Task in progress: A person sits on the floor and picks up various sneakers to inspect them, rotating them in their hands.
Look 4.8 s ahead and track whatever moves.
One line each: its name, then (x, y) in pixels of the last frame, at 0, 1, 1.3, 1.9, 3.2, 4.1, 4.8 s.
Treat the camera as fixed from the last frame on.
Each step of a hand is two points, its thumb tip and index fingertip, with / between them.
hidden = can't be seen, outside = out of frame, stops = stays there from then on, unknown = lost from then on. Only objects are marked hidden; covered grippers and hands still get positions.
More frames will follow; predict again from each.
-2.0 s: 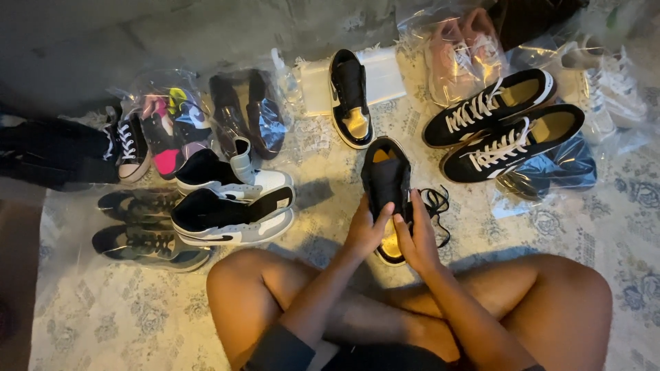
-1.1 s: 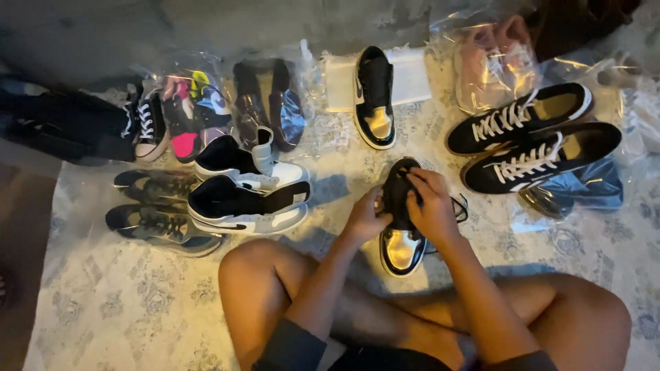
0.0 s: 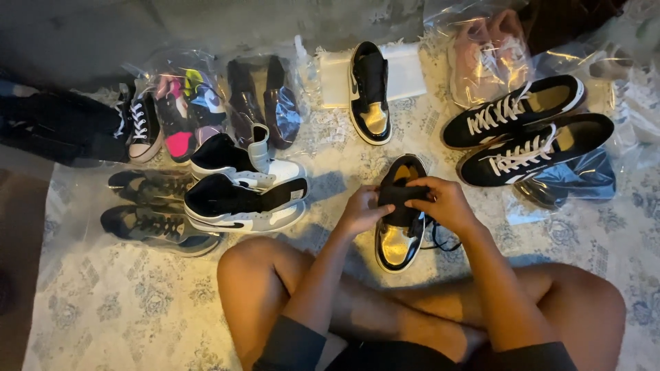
black, white and gold sneaker: (400, 213) (404, 216) (405, 215) (404, 216) (405, 215) (406, 215) (414, 223)
left hand: (394, 205)/(383, 216) (406, 212)/(390, 225) (405, 201)/(382, 210) (402, 196)/(389, 197) (406, 192)/(402, 211) (397, 206)/(394, 175) (400, 178)/(391, 150)
right hand: (408, 202)/(406, 183) (419, 213)/(423, 221) (418, 206)/(417, 218) (420, 207)/(418, 217) (417, 211)/(422, 228) (425, 210)/(440, 187) (439, 197)/(439, 185)

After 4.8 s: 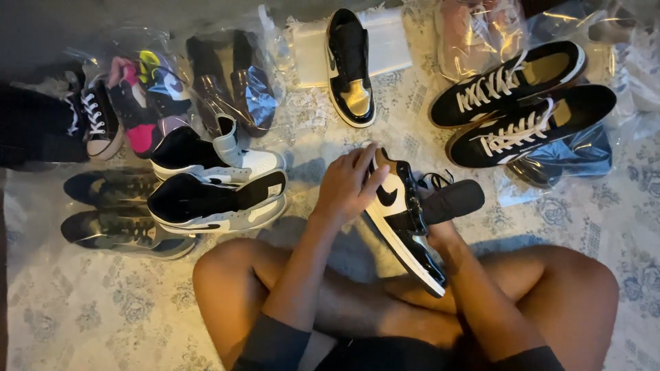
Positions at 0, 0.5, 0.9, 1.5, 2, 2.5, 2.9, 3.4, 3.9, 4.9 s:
black, white and gold sneaker: (402, 218) (419, 198) (432, 176) (407, 176) (410, 185) (403, 190) (403, 186) (394, 188) (362, 162) (418, 201)
left hand: (386, 173)/(375, 140) (435, 205)/(412, 157) (445, 241)/(415, 163) (412, 207)/(393, 155) (413, 198)/(393, 155) (407, 184)/(379, 150) (423, 205)/(384, 146) (404, 189)/(391, 172) (360, 156)/(347, 153) (426, 228)/(409, 159)
right hand: (429, 187)/(429, 174) (440, 183)/(443, 167) (452, 181)/(458, 164) (417, 183)/(449, 154) (417, 188)/(459, 158) (408, 196)/(443, 162) (394, 209)/(432, 163) (383, 185)/(396, 134) (349, 236)/(358, 187) (469, 180)/(431, 170)

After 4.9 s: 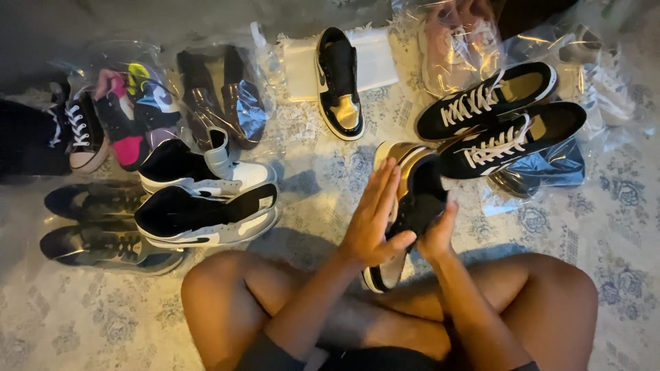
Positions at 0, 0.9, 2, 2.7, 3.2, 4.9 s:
black, white and gold sneaker: (408, 210) (399, 228) (368, 198) (364, 201) (369, 197) (371, 199)
left hand: (418, 236)/(400, 170) (390, 184)/(388, 154) (387, 193)/(360, 145) (387, 202)/(353, 161) (386, 205)/(368, 167) (383, 212)/(360, 169)
right hand: (456, 190)/(420, 180) (432, 182)/(403, 190) (393, 169)/(395, 162) (386, 188)/(400, 171) (382, 199)/(404, 182) outside

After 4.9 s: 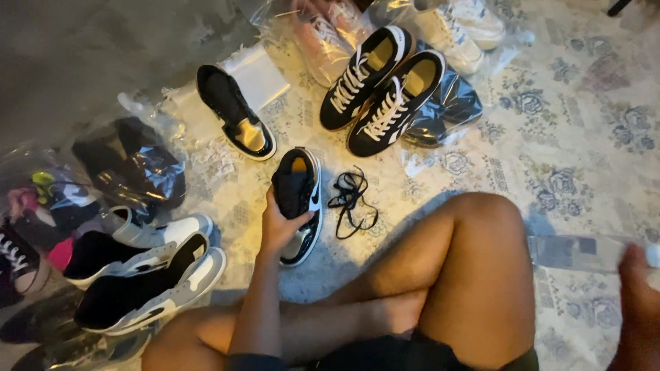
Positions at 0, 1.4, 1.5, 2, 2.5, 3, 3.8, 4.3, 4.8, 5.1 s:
black, white and gold sneaker: (297, 204) (297, 202) (299, 204) (302, 196) (302, 196) (298, 195) stops
clear plastic bottle with white cap: (590, 264) (294, 102) (273, 101) (274, 75) (273, 81) (256, 77) (263, 26) (271, 28) (279, 31) (275, 33)
right hand: (634, 245)/(640, 244) (287, 144)/(300, 75) (271, 135)/(281, 71) (281, 98)/(269, 51) (295, 99)/(279, 60) (248, 84)/(257, 22) (276, 10)/(291, 7) unknown

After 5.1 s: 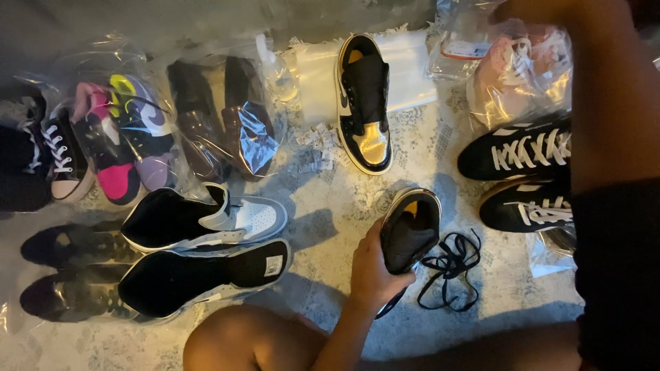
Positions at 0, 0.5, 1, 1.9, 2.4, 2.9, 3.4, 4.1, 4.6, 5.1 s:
black, white and gold sneaker: (406, 247) (408, 246) (409, 246) (405, 267) (411, 262) (401, 272) (413, 279) (433, 262) (418, 281) (430, 260)
left hand: (416, 271)/(386, 217) (415, 275)/(383, 217) (419, 271)/(384, 218) (418, 281)/(385, 227) (410, 280)/(403, 245) (426, 290)/(387, 224) (413, 281)/(387, 232) (419, 298)/(393, 263) (385, 267)/(392, 244) (451, 315)/(455, 304)

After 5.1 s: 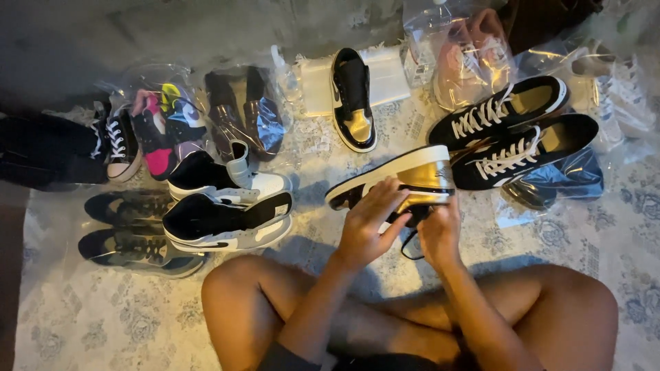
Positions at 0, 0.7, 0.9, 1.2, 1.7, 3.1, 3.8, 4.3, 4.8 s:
black, white and gold sneaker: (397, 182) (411, 194) (400, 197) (361, 216) (408, 202) (383, 218) (375, 203) (363, 209) (360, 212)
left hand: (411, 213)/(409, 194) (383, 190)/(382, 161) (360, 177)/(350, 152) (446, 244)/(450, 202) (395, 213)/(393, 175) (365, 183)/(376, 188) (381, 179)/(360, 157) (370, 188)/(351, 175) (354, 191)/(358, 159)
right hand: (439, 202)/(443, 178) (451, 190)/(441, 180) (432, 203)/(431, 191) (416, 215)/(416, 202) (434, 200)/(443, 197) (406, 173)/(404, 133) (386, 214)/(402, 180) (375, 213)/(390, 180) (359, 189)/(360, 176)

